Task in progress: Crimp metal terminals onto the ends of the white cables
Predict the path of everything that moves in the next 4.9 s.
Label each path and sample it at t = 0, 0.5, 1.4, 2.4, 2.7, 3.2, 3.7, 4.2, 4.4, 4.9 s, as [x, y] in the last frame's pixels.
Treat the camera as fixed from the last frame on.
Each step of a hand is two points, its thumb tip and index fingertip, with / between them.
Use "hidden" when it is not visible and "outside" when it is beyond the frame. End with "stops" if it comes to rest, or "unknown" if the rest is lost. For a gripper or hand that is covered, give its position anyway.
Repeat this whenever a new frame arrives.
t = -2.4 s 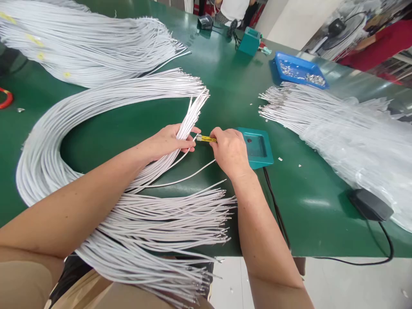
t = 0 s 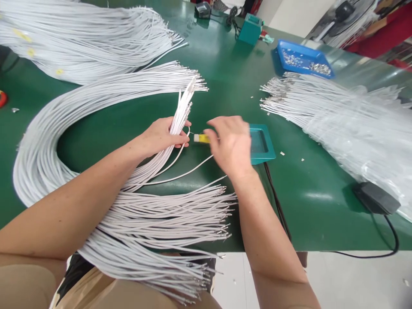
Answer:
bunch of white cables: [177, 126] [177, 125] [178, 127] [177, 126] [178, 126] [180, 126] [183, 130] stops
left hand: [191, 142]/[191, 128] [191, 141]/[191, 129] [199, 143]/[188, 136] [198, 139]/[196, 120] [197, 140]/[199, 123] [197, 140]/[195, 128] [199, 145]/[197, 135] [199, 148]/[199, 136] [199, 146]/[200, 133] [199, 144]/[198, 132]
right hand: [207, 131]/[206, 129] [177, 175]/[183, 185] [200, 128]/[205, 137] [203, 125]/[196, 131] [195, 130]/[193, 133] [214, 136]/[210, 134] [200, 126]/[197, 131] [200, 134]/[198, 141] [202, 137]/[201, 144] [205, 134]/[201, 142]

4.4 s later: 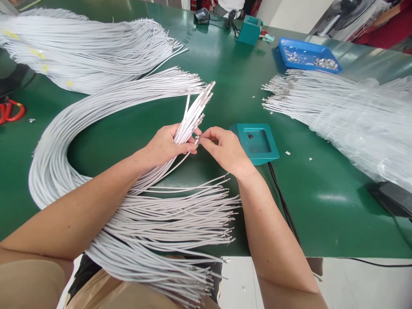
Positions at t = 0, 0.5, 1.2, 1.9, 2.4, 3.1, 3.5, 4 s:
left hand: [199, 148]/[199, 135] [199, 146]/[198, 133] [196, 148]/[195, 136] [192, 141]/[190, 134] [194, 142]/[193, 134] [197, 144]/[187, 138] stops
right hand: [202, 138]/[201, 146] [205, 136]/[202, 144] [215, 138]/[213, 139] [180, 154]/[182, 157] [191, 148]/[191, 158] [196, 131]/[192, 134] [198, 129]/[198, 137] [200, 124]/[195, 134]

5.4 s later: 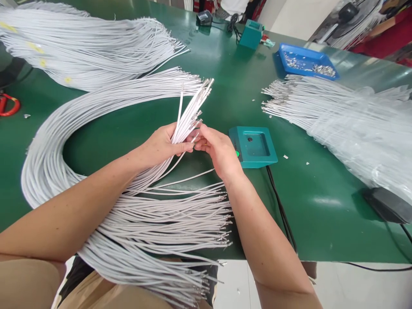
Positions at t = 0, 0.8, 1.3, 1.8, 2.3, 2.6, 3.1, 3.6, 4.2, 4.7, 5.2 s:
left hand: [196, 147]/[195, 134] [196, 144]/[197, 132] [196, 146]/[195, 135] [195, 149]/[194, 139] [193, 146]/[191, 133] [192, 144]/[188, 137] [196, 146]/[190, 138] [197, 141]/[187, 137] [196, 142]/[188, 138] [197, 145]/[190, 142] [195, 141]/[187, 137]
right hand: [199, 124]/[193, 135] [198, 134]/[195, 143] [216, 142]/[210, 139] [212, 142]/[208, 141] [226, 131]/[228, 119] [167, 171]/[171, 173] [197, 133]/[199, 134] [203, 122]/[198, 140] [199, 130]/[199, 137] [203, 120]/[197, 137] [203, 125]/[196, 128]

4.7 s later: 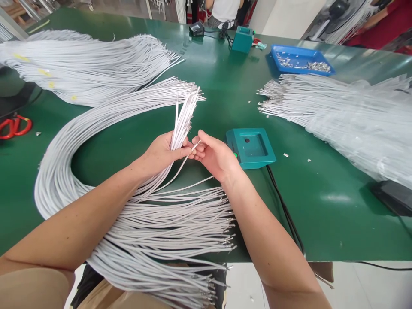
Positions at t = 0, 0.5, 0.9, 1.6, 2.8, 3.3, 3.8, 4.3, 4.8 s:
left hand: [195, 150]/[189, 148] [193, 146]/[185, 143] [192, 147]/[186, 144] [193, 149]/[196, 132] [193, 154]/[194, 145] [189, 150]/[188, 135] [191, 146]/[190, 139] [194, 146]/[190, 141] [196, 150]/[187, 144]
right hand: [198, 127]/[194, 143] [198, 131]/[193, 134] [198, 140]/[198, 143] [198, 138]/[194, 148] [215, 140]/[214, 137] [198, 143]/[197, 142] [174, 180]/[180, 189] [195, 134]/[200, 137] [196, 135]/[191, 137]

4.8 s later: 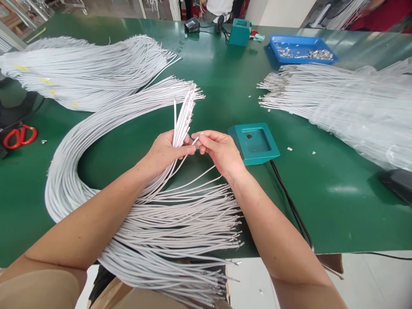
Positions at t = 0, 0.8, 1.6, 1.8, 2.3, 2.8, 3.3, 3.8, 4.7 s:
bunch of white cables: [179, 137] [180, 139] [182, 139] [180, 138] [180, 138] [180, 138] [187, 142] [183, 141] [176, 140]
left hand: [198, 149]/[189, 144] [198, 148]/[189, 146] [200, 148]/[199, 133] [198, 148]/[198, 133] [196, 149]/[198, 136] [194, 147]/[194, 142] [194, 152]/[196, 146] [193, 153]/[193, 144] [188, 156]/[194, 142]
right hand: [197, 134]/[193, 136] [198, 125]/[196, 143] [197, 138]/[197, 142] [202, 140]/[201, 144] [200, 140]/[196, 148] [215, 143]/[209, 146] [216, 142]/[211, 144] [228, 133]/[228, 122] [187, 160]/[189, 167]

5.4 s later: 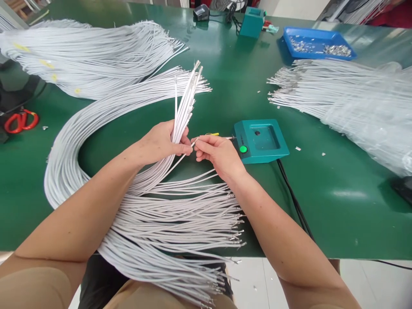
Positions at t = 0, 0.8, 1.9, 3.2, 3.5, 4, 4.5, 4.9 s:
bunch of white cables: [178, 133] [177, 132] [189, 126] [189, 135] [183, 131] [184, 132] [186, 135] [190, 139]
left hand: [193, 151]/[186, 138] [194, 151]/[186, 139] [204, 137]/[203, 127] [198, 147]/[198, 139] [195, 143]/[194, 132] [201, 145]/[199, 131] [201, 147]/[202, 135] [200, 151]/[202, 143]
right hand: [192, 140]/[194, 142] [198, 132]/[196, 141] [211, 133]/[208, 134] [231, 127]/[233, 118] [222, 130]/[218, 125] [212, 129]/[202, 132] [203, 138]/[201, 146] [205, 145]/[207, 148]

